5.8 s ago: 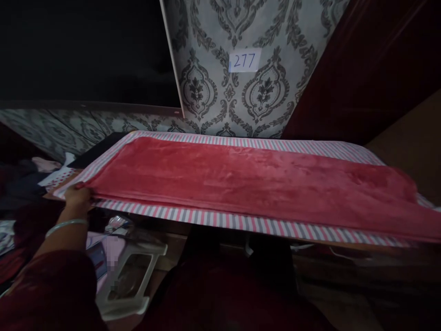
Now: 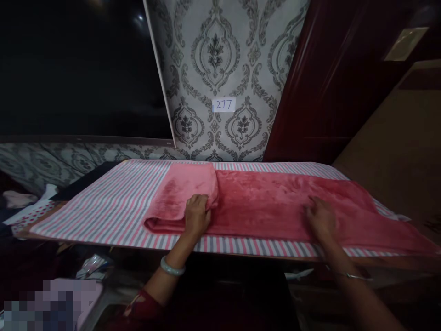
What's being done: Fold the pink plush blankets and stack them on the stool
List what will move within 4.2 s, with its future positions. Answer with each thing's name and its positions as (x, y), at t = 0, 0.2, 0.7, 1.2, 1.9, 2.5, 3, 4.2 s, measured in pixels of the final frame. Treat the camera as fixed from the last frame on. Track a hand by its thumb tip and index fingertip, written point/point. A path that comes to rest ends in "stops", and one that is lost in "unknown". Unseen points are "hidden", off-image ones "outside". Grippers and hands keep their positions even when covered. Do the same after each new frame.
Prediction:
left hand: (207, 207)/(210, 202) (203, 214)/(210, 205) (209, 220)/(219, 210) (221, 227)/(230, 218) (201, 228)/(205, 223) (182, 218)/(183, 213) (169, 230)/(171, 231) (159, 224)/(158, 217)

